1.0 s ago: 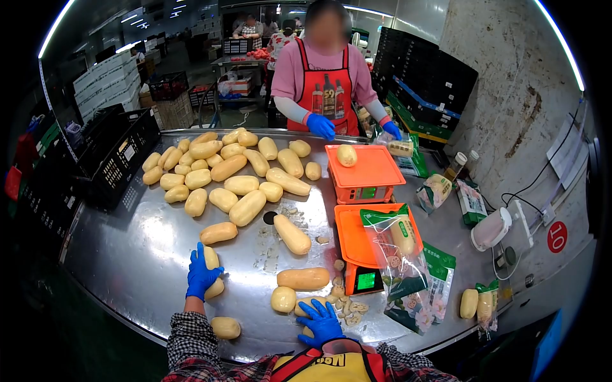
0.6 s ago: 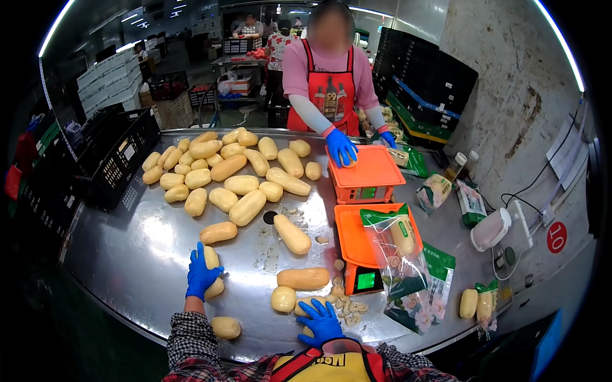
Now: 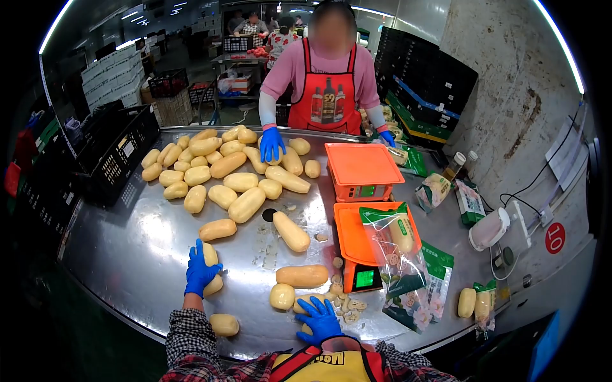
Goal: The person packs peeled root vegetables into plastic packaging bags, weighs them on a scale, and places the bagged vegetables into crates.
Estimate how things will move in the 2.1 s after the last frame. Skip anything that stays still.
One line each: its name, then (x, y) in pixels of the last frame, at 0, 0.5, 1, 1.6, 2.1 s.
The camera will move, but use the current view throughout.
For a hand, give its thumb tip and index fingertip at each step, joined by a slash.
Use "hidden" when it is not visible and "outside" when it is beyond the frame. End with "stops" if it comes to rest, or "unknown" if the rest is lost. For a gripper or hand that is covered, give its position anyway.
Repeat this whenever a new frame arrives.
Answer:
left hand: (220, 268)/(197, 240) (220, 268)/(196, 240) (220, 268)/(197, 240) (214, 261)/(195, 241) (181, 241)/(203, 240)

